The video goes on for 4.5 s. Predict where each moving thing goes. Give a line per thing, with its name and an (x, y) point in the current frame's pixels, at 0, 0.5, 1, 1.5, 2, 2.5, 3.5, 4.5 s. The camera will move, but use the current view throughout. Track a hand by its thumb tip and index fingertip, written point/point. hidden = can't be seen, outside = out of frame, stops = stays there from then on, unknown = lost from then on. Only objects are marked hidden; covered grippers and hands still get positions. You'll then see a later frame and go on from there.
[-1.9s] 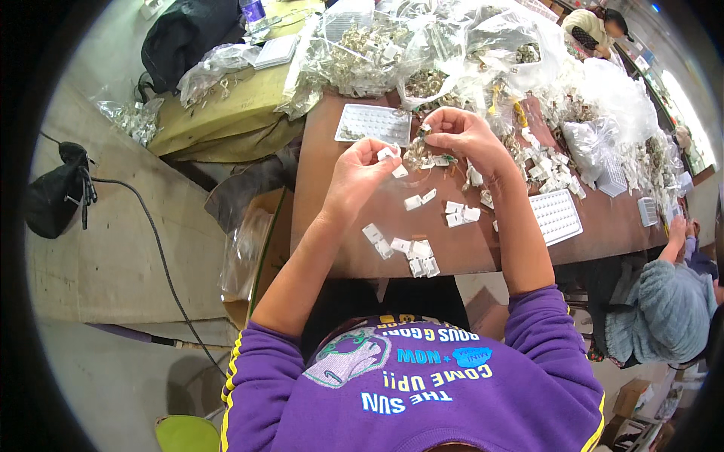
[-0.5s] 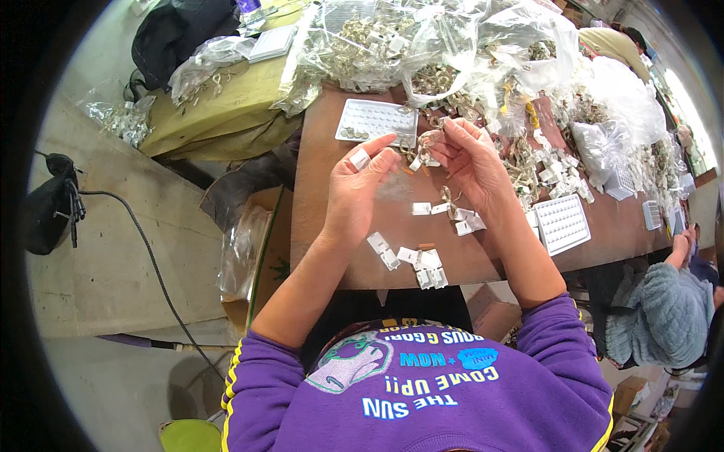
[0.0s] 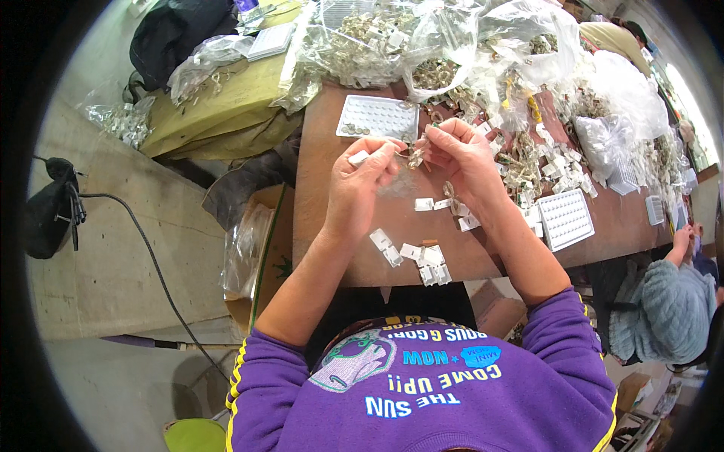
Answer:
white hinged battery case: (359, 158) (372, 166) (374, 166) (366, 166) (361, 162) (387, 148) (396, 145) (388, 148)
coiled LED wire with green board: (417, 154) (418, 149) (417, 156) (414, 173) (415, 170) (424, 174) (420, 181) (403, 178)
left hand: (387, 148)/(396, 149) (407, 158)/(406, 164) (411, 166)/(407, 163) (402, 160)/(406, 154) (396, 159)/(398, 146) (397, 162)/(404, 145) (399, 162)/(386, 153) (395, 160)/(381, 160)
right hand: (432, 129)/(435, 134) (425, 140)/(433, 133) (426, 148)/(430, 137) (415, 155)/(410, 160) (419, 153)/(412, 157) (415, 149)/(410, 155) (416, 151)/(406, 162) (412, 174)/(415, 168)

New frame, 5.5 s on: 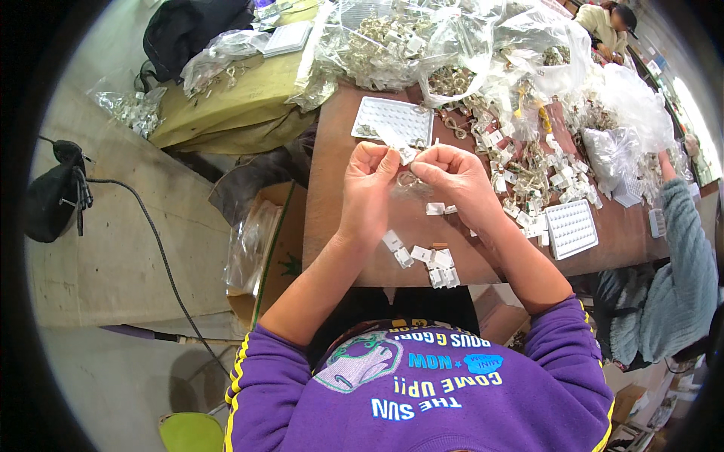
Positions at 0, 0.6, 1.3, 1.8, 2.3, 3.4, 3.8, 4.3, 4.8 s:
white hinged battery case: (398, 145) (346, 133) (337, 135) (342, 137) (356, 129) (374, 137) (368, 148) (344, 136) (383, 144)
coiled LED wire with green board: (408, 179) (374, 160) (365, 161) (369, 169) (372, 166) (387, 172) (381, 171) (367, 166) (390, 173)
left hand: (392, 150)/(389, 152) (341, 137)/(344, 138) (335, 140)/(336, 142) (338, 139)/(339, 140) (349, 137)/(352, 135) (361, 137)/(368, 136) (354, 140)/(358, 138) (338, 140)/(340, 139) (372, 142)/(374, 141)
right hand: (415, 168)/(415, 170) (400, 131)/(399, 117) (366, 120)/(365, 115) (371, 120)/(367, 116) (378, 120)/(377, 113) (380, 140)/(374, 133) (372, 146)/(363, 133) (365, 125)/(364, 120) (391, 141)/(392, 132)

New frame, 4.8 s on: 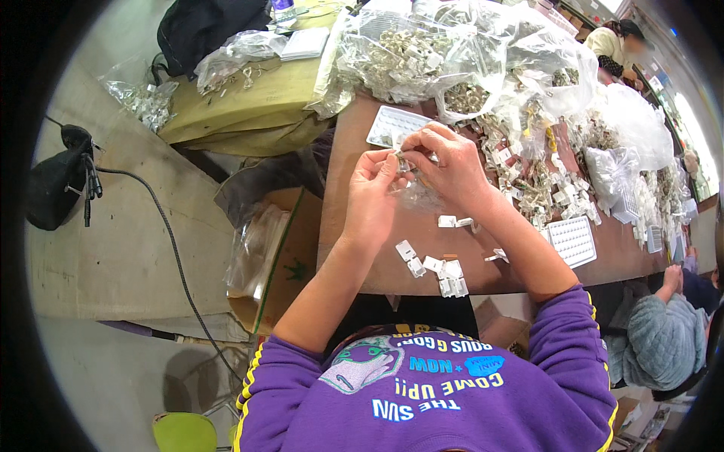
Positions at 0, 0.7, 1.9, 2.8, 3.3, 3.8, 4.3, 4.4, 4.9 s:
white hinged battery case: (400, 157) (393, 152) (426, 173) (376, 141) (370, 142) (364, 143) (393, 160) (394, 162) (421, 175)
coiled LED wire with green board: (405, 185) (404, 186) (431, 193) (394, 164) (387, 157) (376, 167) (398, 187) (400, 188) (418, 199)
left hand: (390, 154)/(391, 153) (380, 152)/(385, 151) (419, 174)/(424, 167) (366, 144)/(365, 132) (361, 141)/(360, 128) (350, 141)/(356, 134) (378, 155)/(389, 149) (380, 156)/(392, 151) (411, 166)/(424, 161)
right hand: (408, 154)/(411, 146) (405, 164)/(401, 152) (435, 189)/(431, 170) (465, 271)/(455, 236) (449, 211)/(443, 194) (404, 212)/(400, 205) (417, 178)/(415, 173) (420, 179)/(419, 174) (439, 172)/(441, 170)

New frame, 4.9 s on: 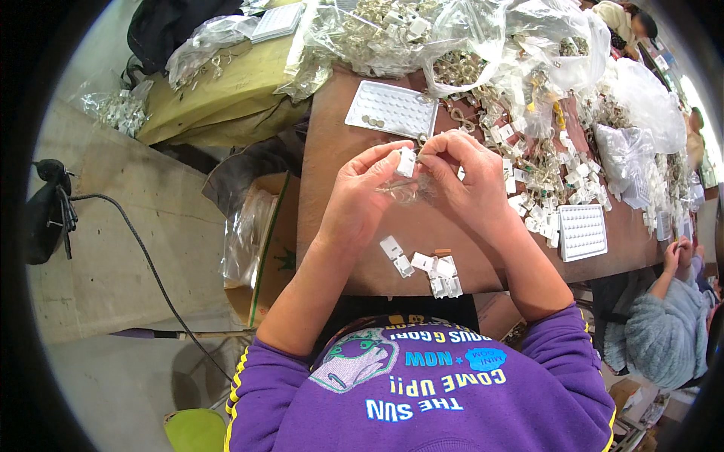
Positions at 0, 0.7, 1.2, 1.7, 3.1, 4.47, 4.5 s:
white hinged battery case: (406, 162) (407, 162) (408, 166) (374, 121) hidden hidden hidden
white hinged battery case: hidden hidden hidden hidden (333, 142) (348, 168) (349, 170)
left hand: (393, 152)/(409, 144) (395, 154)/(410, 145) (397, 158)/(409, 150) (377, 120)/(361, 111) (320, 128)/(327, 119) (383, 149)/(379, 141) (383, 150)/(379, 141)
right hand: (427, 157)/(429, 154) (425, 161)/(429, 159) (422, 167)/(423, 163) (477, 125)/(475, 115) (446, 128)/(446, 117) (435, 146)/(439, 121) (437, 145)/(441, 121)

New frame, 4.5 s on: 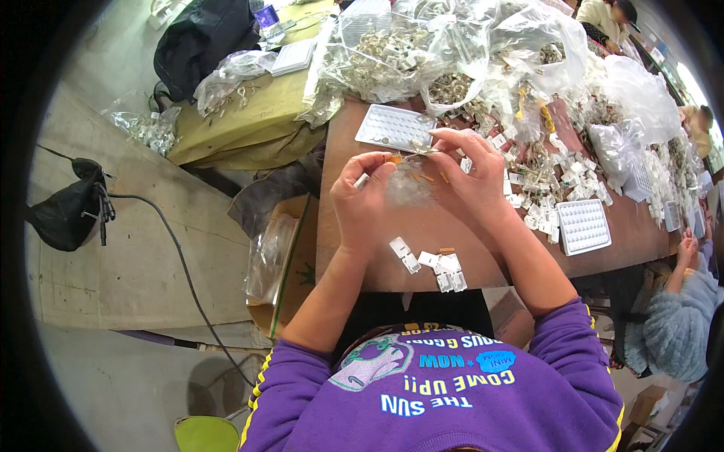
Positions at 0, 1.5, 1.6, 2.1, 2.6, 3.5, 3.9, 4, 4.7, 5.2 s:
white hinged battery case: (361, 181) (398, 165) (399, 163) (405, 157) (426, 173) (382, 157) (397, 159) (397, 159) (396, 159) (347, 155)
coiled LED wire with green board: (419, 149) (433, 174) (431, 176) (429, 192) (424, 227) (403, 185) (407, 195) (408, 195) (404, 195) (374, 187)
left hand: (389, 163)/(385, 156) (405, 171)/(411, 157) (407, 171)/(407, 154) (404, 172)/(394, 162) (416, 187)/(414, 180) (384, 162)/(376, 165) (401, 171)/(390, 173) (400, 171)/(390, 174) (385, 162)/(390, 166) (340, 160)/(341, 161)
right hand: (432, 154)/(433, 133) (432, 160)/(424, 159) (430, 160)/(422, 160) (416, 173)/(415, 175) (422, 191)/(410, 186) (409, 186)/(413, 178) (415, 184)/(417, 180) (418, 181)/(422, 177) (410, 185)/(412, 180) (389, 139)/(390, 132)

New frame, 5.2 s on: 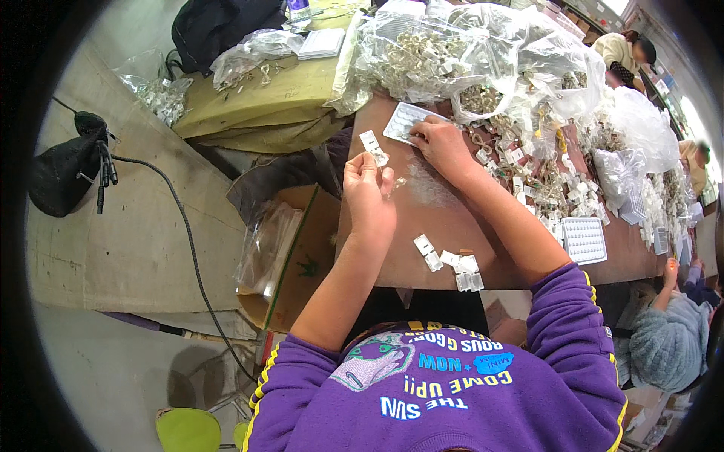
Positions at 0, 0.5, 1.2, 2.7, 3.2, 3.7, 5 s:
white hinged battery case: (374, 148) (382, 148) (409, 144) (410, 149) (422, 157) (435, 164) (425, 170)
coiled LED wire with green board: (396, 183) (400, 185) (414, 187) (417, 183) (427, 191) (429, 202) (421, 202)
left hand: (367, 152)/(367, 154) (374, 150)/(377, 152) (403, 151)/(404, 151) (399, 151)/(402, 151) (410, 157)/(414, 158) (421, 161)/(432, 161) (409, 159)/(427, 158)
right hand: (413, 139)/(414, 132) (408, 130)/(406, 124) (421, 159)/(418, 155) (422, 140)/(423, 135) (430, 165)/(430, 159) (435, 154)/(432, 147) (427, 181)/(427, 160)

